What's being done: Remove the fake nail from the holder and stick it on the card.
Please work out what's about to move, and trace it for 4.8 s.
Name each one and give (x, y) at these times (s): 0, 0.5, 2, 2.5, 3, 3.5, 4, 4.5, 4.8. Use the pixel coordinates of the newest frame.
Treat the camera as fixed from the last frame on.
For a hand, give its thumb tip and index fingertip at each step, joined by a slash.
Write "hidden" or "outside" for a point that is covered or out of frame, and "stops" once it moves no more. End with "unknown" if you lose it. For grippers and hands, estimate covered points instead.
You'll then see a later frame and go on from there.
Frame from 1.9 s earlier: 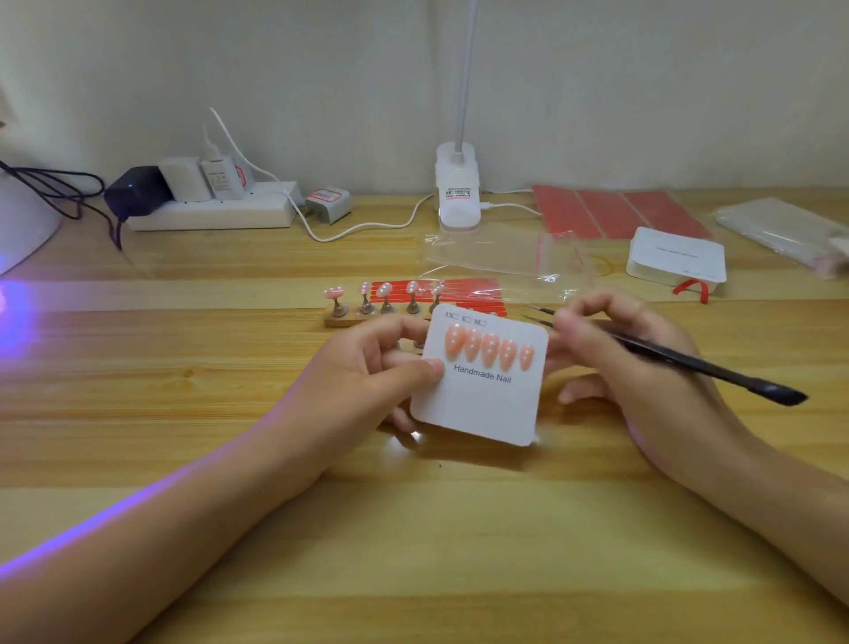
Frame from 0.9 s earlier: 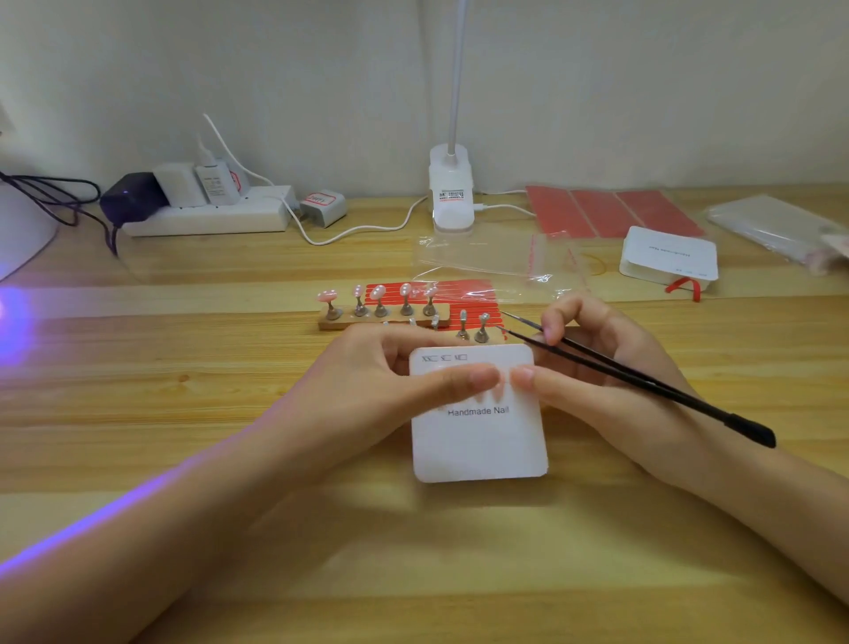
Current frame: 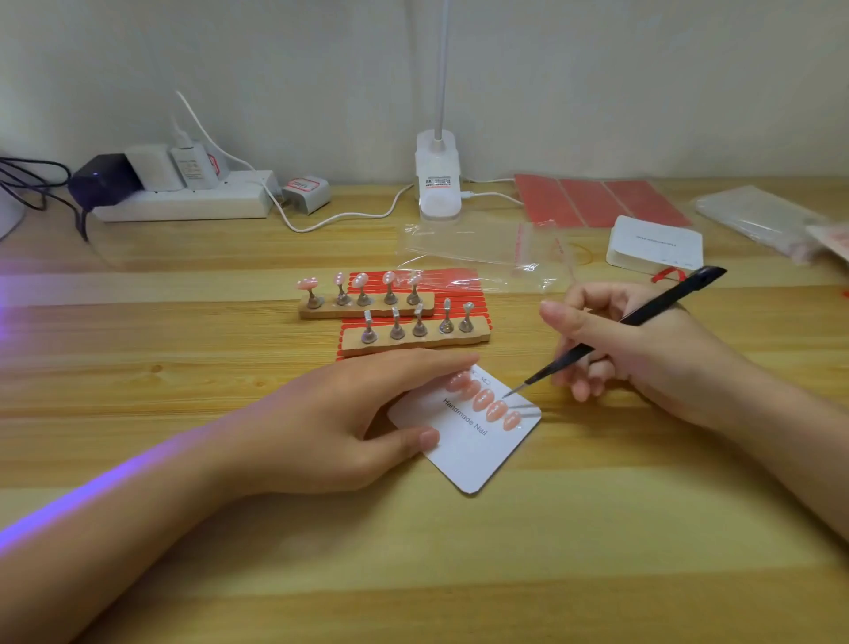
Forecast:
black tweezers: (617, 331) (614, 332) (612, 336) (628, 326) (615, 338) (621, 343) (638, 355) (587, 382) (571, 384)
pink fake nail: (496, 412) (495, 411) (497, 411) (497, 403) (499, 409) (501, 410) (500, 411) (481, 393) (482, 391)
left hand: (438, 435)/(486, 351) (441, 430)/(487, 370) (441, 429)/(491, 379) (441, 429)/(491, 379) (440, 431)/(487, 379) (441, 430)/(489, 378) (450, 439)/(486, 383) (473, 468)/(467, 372) (461, 438)/(462, 372)
right hand: (545, 320)/(560, 339) (538, 320)/(562, 339) (537, 331)/(535, 325) (526, 322)/(547, 316) (548, 328)/(547, 324) (546, 332)/(548, 327) (544, 336)/(555, 339) (488, 381)/(507, 349) (481, 392)/(491, 362)

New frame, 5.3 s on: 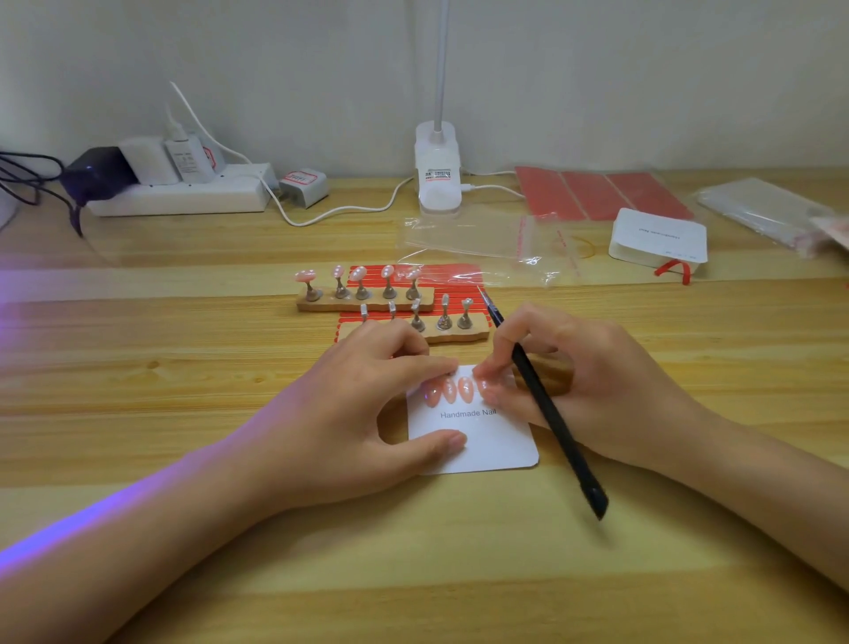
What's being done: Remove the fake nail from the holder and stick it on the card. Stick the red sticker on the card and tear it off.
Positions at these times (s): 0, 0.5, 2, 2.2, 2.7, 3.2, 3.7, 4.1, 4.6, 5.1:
black tweezers: (544, 401) (543, 399) (634, 332) (577, 333) (519, 315) (675, 270) (830, 318) outside outside (538, 310)
wooden nail holder with bare pegs: (417, 329) (417, 329) (417, 329) (417, 329) (412, 329) (519, 267) (682, 305) (748, 306) (776, 303) (776, 303)
left hand: (467, 437)/(466, 365) (467, 437)/(464, 369) (467, 429)/(463, 352) (467, 430)/(462, 359) (465, 429)/(461, 358) (467, 424)/(464, 360) (468, 418)/(474, 358) (466, 420)/(477, 363) (451, 388)/(466, 355) (408, 367)/(428, 340)
right hand: (482, 387)/(491, 365) (481, 391)/(491, 361) (556, 264)/(560, 266) (500, 324)/(497, 307) (456, 337)/(482, 306) (577, 285)/(633, 254) (721, 332)/(777, 310) (760, 352)/(806, 307) (808, 135)/(706, 205) (460, 316)/(478, 308)

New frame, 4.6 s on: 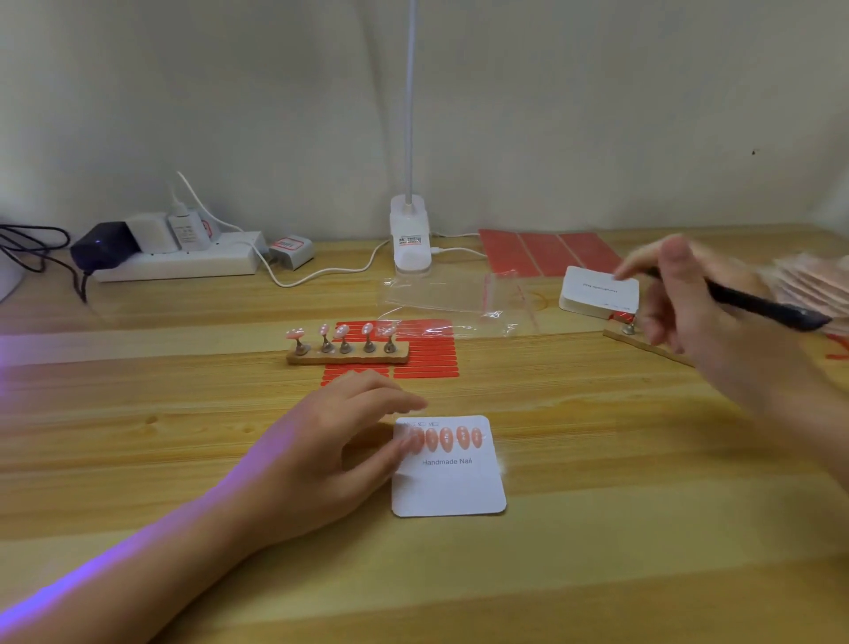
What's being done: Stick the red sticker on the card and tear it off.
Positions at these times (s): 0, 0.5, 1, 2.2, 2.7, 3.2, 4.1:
white nail display card: (447, 465) (447, 465) (447, 465) (447, 459) (435, 414) (451, 401) (451, 408)
black tweezers: (730, 296) (488, 363) (482, 393) (616, 314) (597, 315) (585, 319) (587, 381)
red adhesive strip: hidden hidden hidden (520, 288) (512, 295) (492, 309) (473, 362)
pink fake nail: (463, 437) (463, 437) (463, 437) (457, 429) (453, 389) (462, 378) (462, 386)
left hand: (415, 432)/(430, 403) (381, 414)/(400, 389) (385, 417)/(405, 389) (434, 473)/(429, 411) (423, 421)/(418, 363) (437, 395)/(428, 345) (447, 368)/(450, 387)
right hand: (663, 234)/(608, 278) (423, 370)/(440, 361) (415, 381)/(446, 388) (561, 274)/(572, 280) (551, 278)/(572, 291) (535, 284)/(566, 302) (510, 334)/(536, 361)

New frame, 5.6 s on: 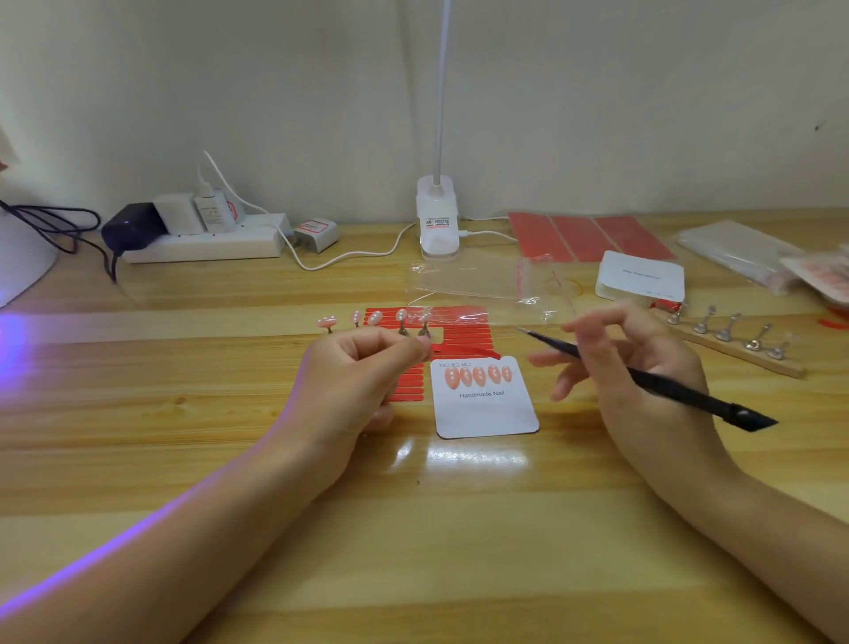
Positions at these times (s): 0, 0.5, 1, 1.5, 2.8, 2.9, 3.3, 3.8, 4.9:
black tweezers: (647, 380) (616, 380) (613, 381) (602, 389) (577, 415) (575, 416) (572, 420) (567, 421) (576, 450)
red adhesive strip: (464, 352) (485, 360) (485, 360) (488, 387) (488, 411) stops
left hand: (429, 337)/(436, 363) (449, 344)/(446, 377) (451, 349)/(450, 377) (448, 384)/(440, 411) (453, 411)/(436, 422) (452, 412)/(435, 421) (453, 407)/(436, 419) (452, 406)/(429, 415) (473, 435)/(464, 446)
right hand: (583, 315)/(565, 336) (512, 360)/(540, 348) (513, 361)/(536, 350) (521, 370)/(530, 365) (519, 406)/(518, 398) (519, 407)/(518, 397) (524, 412)/(514, 398) (525, 410)/(520, 397) (535, 402)/(528, 410)

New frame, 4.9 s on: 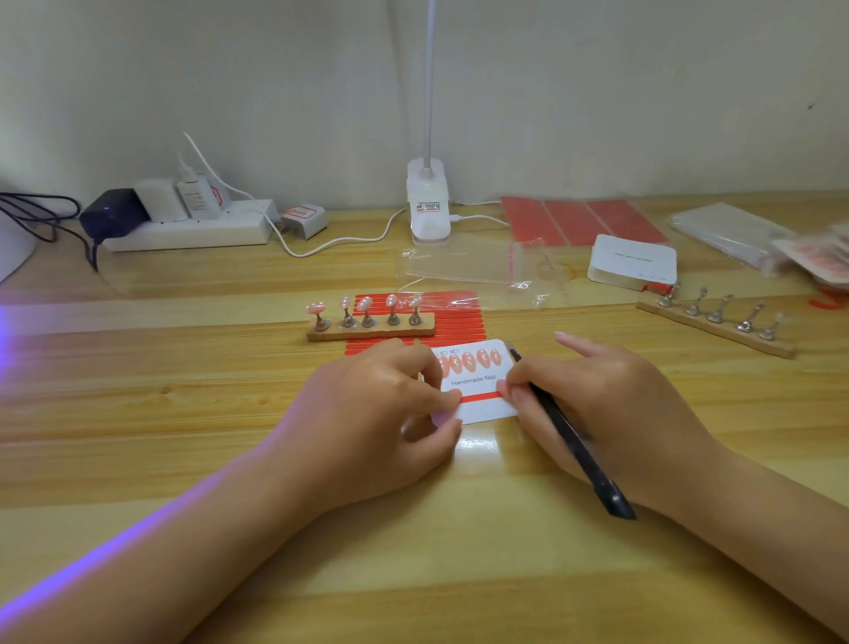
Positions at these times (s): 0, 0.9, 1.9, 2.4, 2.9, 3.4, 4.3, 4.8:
white nail display card: (474, 382) (471, 379) (451, 345) (462, 345) (437, 340) (468, 348) (470, 354) (470, 355)
black tweezers: (568, 433) (584, 391) (585, 395) (594, 376) (584, 385) (617, 404) (579, 434) (576, 443)
red adhesive strip: (479, 397) (476, 391) (454, 371) (470, 366) (444, 357) (473, 366) stops
pink fake nail: (483, 359) (477, 353) (470, 315) (475, 315) (448, 310) (478, 319) (484, 325) (484, 326)
left hand: (464, 419)/(456, 431) (456, 430)/(430, 436) (483, 364)/(483, 348) (449, 378)/(480, 323) (417, 392)/(459, 314) (455, 398)/(483, 327) (452, 408)/(492, 348) (456, 407)/(495, 351)
right hand: (526, 386)/(520, 394) (515, 371)/(531, 368) (494, 366)/(528, 356) (510, 348)/(539, 342) (513, 350)/(535, 355) (564, 333)/(488, 309) (472, 397)/(496, 395) (476, 396)/(498, 398)

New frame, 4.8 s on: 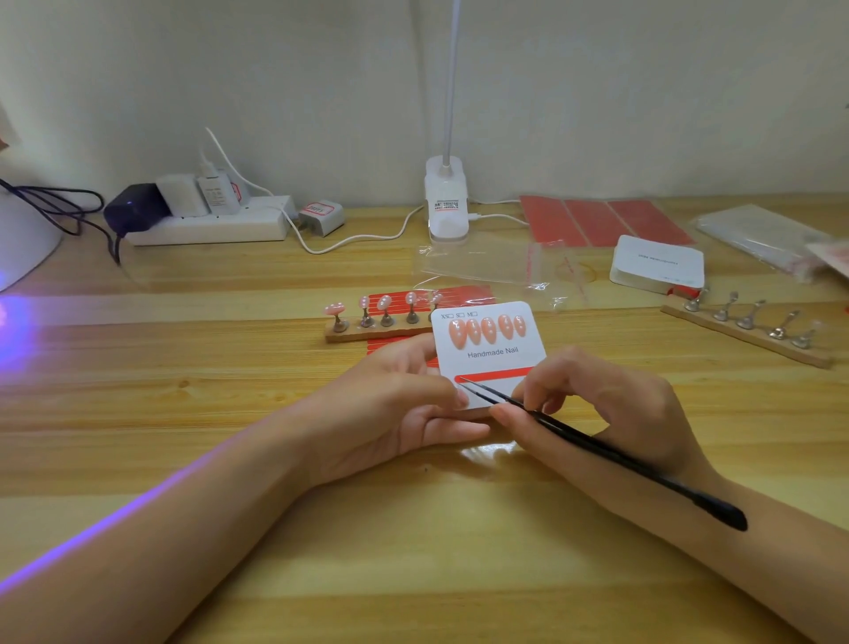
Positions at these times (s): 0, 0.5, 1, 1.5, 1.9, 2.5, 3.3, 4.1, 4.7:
right hand: (497, 398)/(519, 401) (503, 397)/(517, 403) (500, 403)/(523, 395) (499, 399)/(516, 399) (507, 391)/(523, 391) (499, 400)/(517, 400) (497, 387)/(507, 404) (511, 395)/(514, 402) (517, 383)/(528, 389)

